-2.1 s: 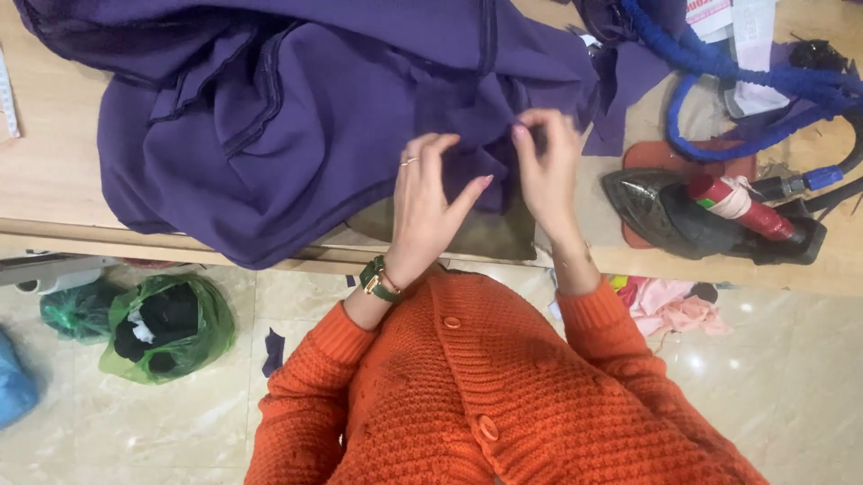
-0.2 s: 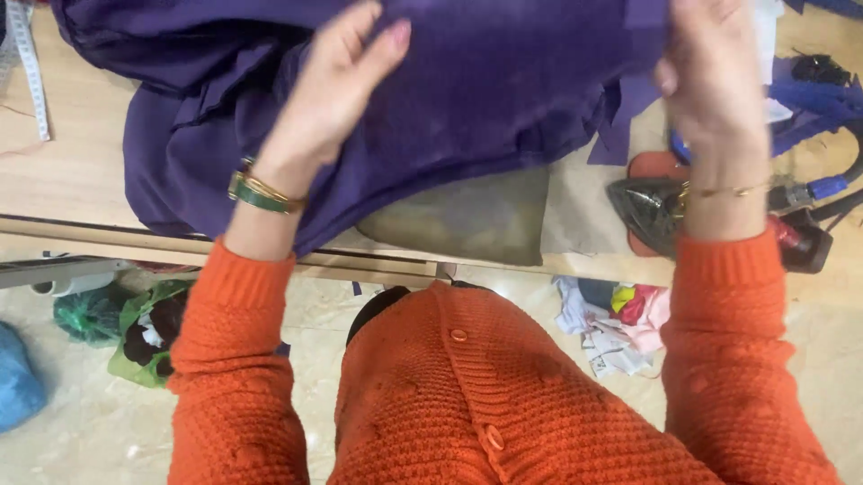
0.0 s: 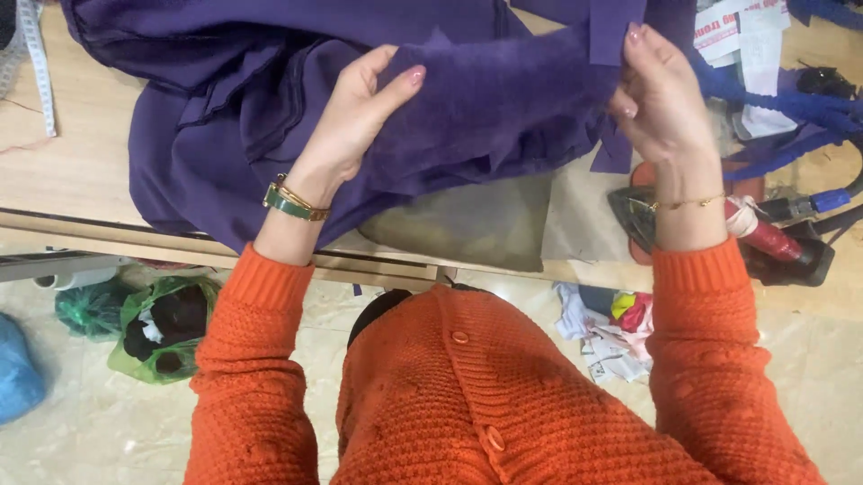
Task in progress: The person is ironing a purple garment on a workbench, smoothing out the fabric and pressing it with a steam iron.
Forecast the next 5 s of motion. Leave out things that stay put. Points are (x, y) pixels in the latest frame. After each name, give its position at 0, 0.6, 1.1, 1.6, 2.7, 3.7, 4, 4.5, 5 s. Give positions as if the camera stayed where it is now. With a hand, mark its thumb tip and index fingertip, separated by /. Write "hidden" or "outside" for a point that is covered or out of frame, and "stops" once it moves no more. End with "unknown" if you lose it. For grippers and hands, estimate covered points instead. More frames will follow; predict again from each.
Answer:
small purple pressing cloth: (512, 94) (524, 20) (496, 180) (505, 189) (404, 242) stops
steam iron with red handle: (721, 232) (721, 232) (721, 232) (721, 232) (678, 227) (501, 196) (527, 198) (401, 221) (563, 186)
left hand: (426, 79)/(431, 67) (420, 10)/(370, 42) (436, 229)/(438, 226) (497, 231)/(486, 175) (440, 233)/(417, 183) (331, 248)/(298, 217) (326, 250)/(301, 219) (309, 259)/(293, 228) (312, 257)/(298, 225)
right hand: (627, 35)/(625, 46) outside (586, 141)/(583, 148) (500, 209)/(502, 155) (665, 222)/(685, 188) (499, 207)/(528, 177) (518, 212)/(544, 174) (395, 241)/(416, 203) (547, 192)/(580, 161)

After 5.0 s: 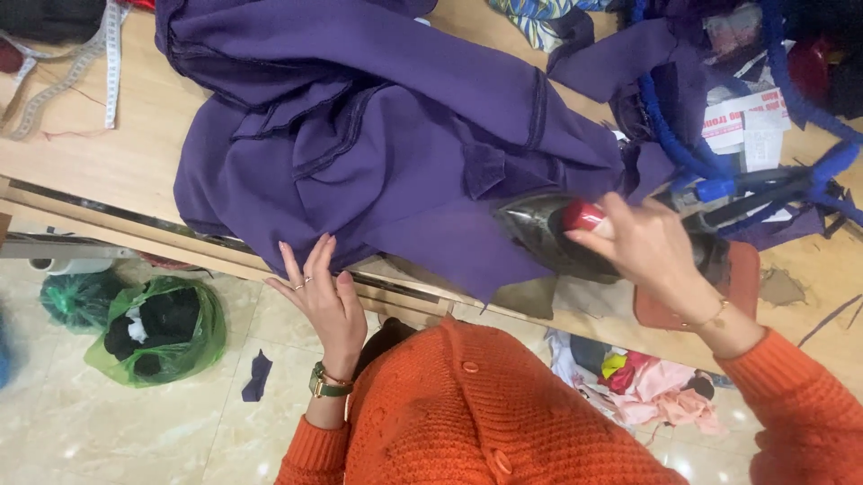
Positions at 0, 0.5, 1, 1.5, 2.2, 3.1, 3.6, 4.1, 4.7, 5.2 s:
large purple garment: (378, 139) (378, 139) (378, 139) (378, 139) (378, 139) (378, 139) (378, 139) (378, 139) (395, 137) (422, 103)
small purple pressing cloth: (465, 245) (465, 245) (465, 245) (465, 245) (465, 245) (523, 234) (606, 252) (674, 64) (657, 36) (657, 36)
steam iron with red handle: (600, 236) (523, 236) (494, 244) (513, 243) (543, 231) (703, 297) (720, 293) stops
left hand: (345, 271)/(334, 238) (345, 274)/(333, 240) (334, 276)/(327, 241) (329, 268)/(324, 236) (366, 248)/(365, 231) (404, 232)/(395, 233) (607, 326)/(597, 332) (397, 277)/(400, 267) (343, 267)/(342, 257) (200, 188)/(226, 189)
right hand: (570, 241)/(603, 216) (467, 254)/(496, 223) (428, 277)/(448, 229) (457, 267)/(482, 229) (498, 249)/(531, 221) (700, 282)/(708, 287) (610, 301)/(606, 258) (672, 152)/(694, 107) (471, 216)/(419, 228) (688, 144)/(651, 115)

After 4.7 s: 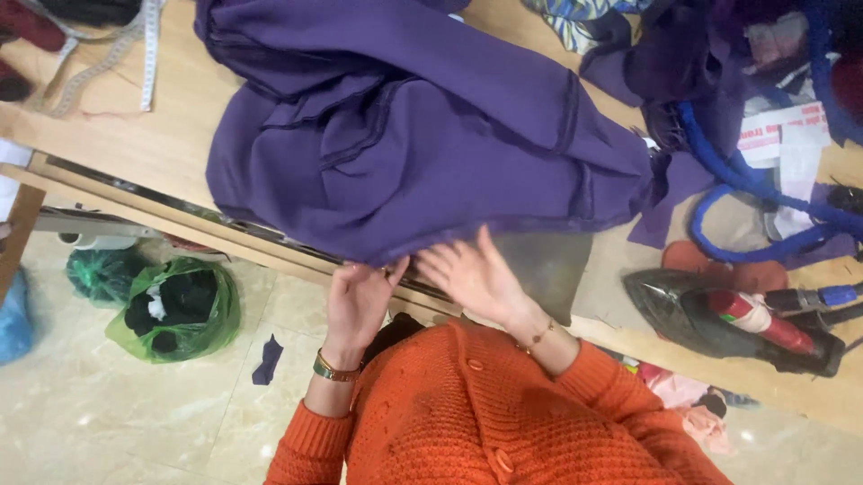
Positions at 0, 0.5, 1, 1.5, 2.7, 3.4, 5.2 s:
large purple garment: (418, 135) (446, 103) (527, 34) (493, 83) (483, 123) stops
small purple pressing cloth: (674, 61) (674, 61) (674, 61) (674, 61) (674, 61) (716, 60) hidden
left hand: (360, 262)/(359, 252) (226, 176)/(252, 179) outside (320, 151)/(291, 138) (414, 255)/(402, 243) (451, 246)/(444, 203) unknown
right hand: (491, 220)/(438, 228) (720, 161)/(684, 128) outside (741, 148)/(711, 138) (659, 222)/(676, 226) (747, 49)/(748, 51) unknown

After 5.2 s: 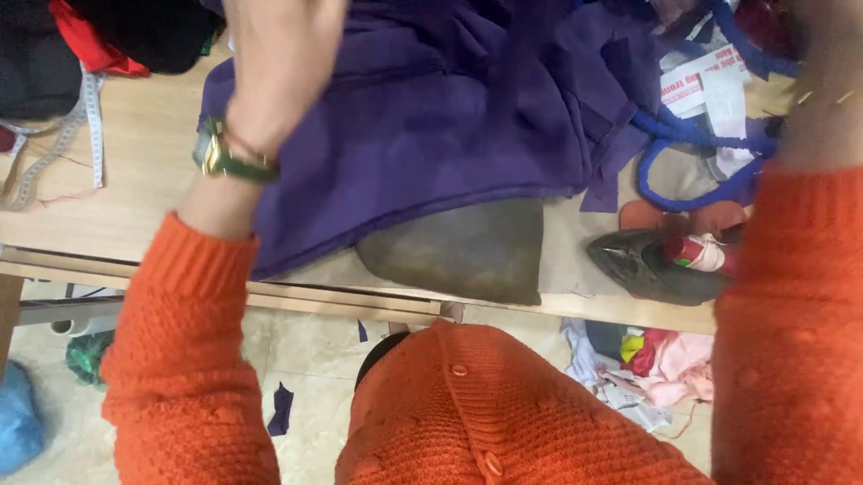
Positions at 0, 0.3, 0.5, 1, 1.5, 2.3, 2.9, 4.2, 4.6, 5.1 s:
small purple pressing cloth: hidden hidden (515, 173) (500, 205) (487, 204) (472, 213) stops
steam iron with red handle: (681, 265) (681, 265) (681, 265) (681, 265) (681, 265) (682, 262) (625, 238) (584, 202) (518, 205) (476, 204)

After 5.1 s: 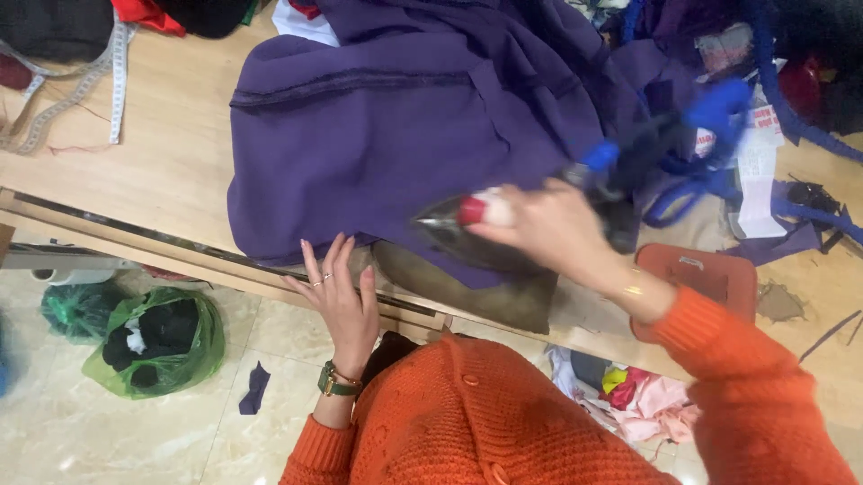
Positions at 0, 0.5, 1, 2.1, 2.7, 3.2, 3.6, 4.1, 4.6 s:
large purple garment: (434, 135) (434, 135) (434, 135) (434, 135) (434, 135) (437, 124) (468, 100) (498, 25) (457, 125)
small purple pressing cloth: (465, 263) (465, 263) (465, 263) (601, 246) (666, 60) stops
steam iron with red handle: (512, 229) (593, 239) (578, 248) (711, 315) stops
left hand: (367, 265)/(351, 240) (373, 244)/(361, 223) (385, 222)/(377, 215) (552, 338)/(557, 336) (298, 257)/(312, 246) (297, 235)/(319, 206) (265, 212)/(292, 186) outside (310, 227)/(308, 210)
right hand: (474, 233)/(505, 202) (573, 235)/(604, 216) (562, 260)/(589, 232) (638, 234)/(619, 217) (557, 245)/(518, 247) (500, 189)/(457, 210) (681, 152)/(632, 146) (809, 12)/outside (621, 198)/(603, 195)

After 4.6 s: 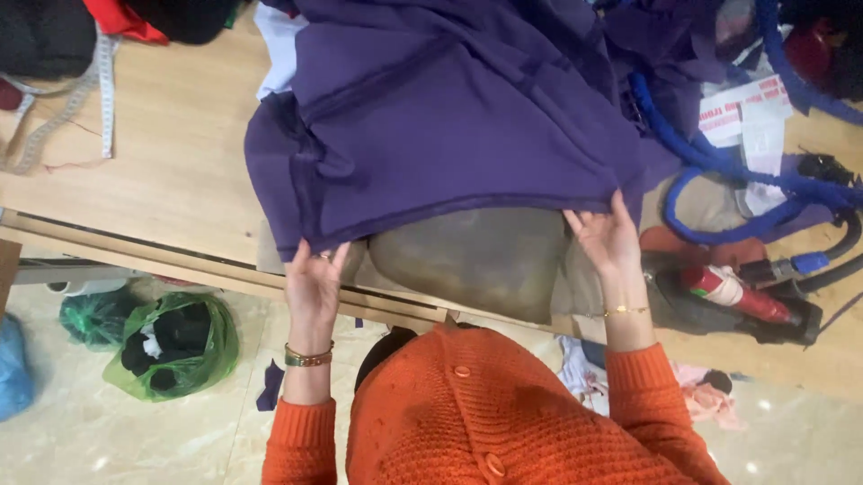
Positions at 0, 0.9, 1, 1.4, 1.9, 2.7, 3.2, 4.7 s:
small purple pressing cloth: (654, 47) (654, 47) (654, 47) (653, 47) (667, 113) (524, 323) (512, 242) (489, 247)
steam iron with red handle: (721, 299) (721, 299) (721, 299) (721, 299) (721, 299) (721, 299) (721, 299) (656, 289)
left hand: (303, 233)/(301, 217) (361, 295)/(344, 271) (413, 280)/(388, 244) (429, 284)/(415, 243) (473, 286)/(466, 243) (455, 333)/(460, 317) (430, 246)/(428, 239) (436, 277)/(415, 236)
right hand: (619, 186)/(601, 183) (625, 208)/(640, 211) (653, 144)/(669, 139) (638, 69)/(646, 50) (714, 83)/(717, 80) (589, 338)/(589, 327) (562, 182)/(570, 142) (655, 278)/(669, 242)

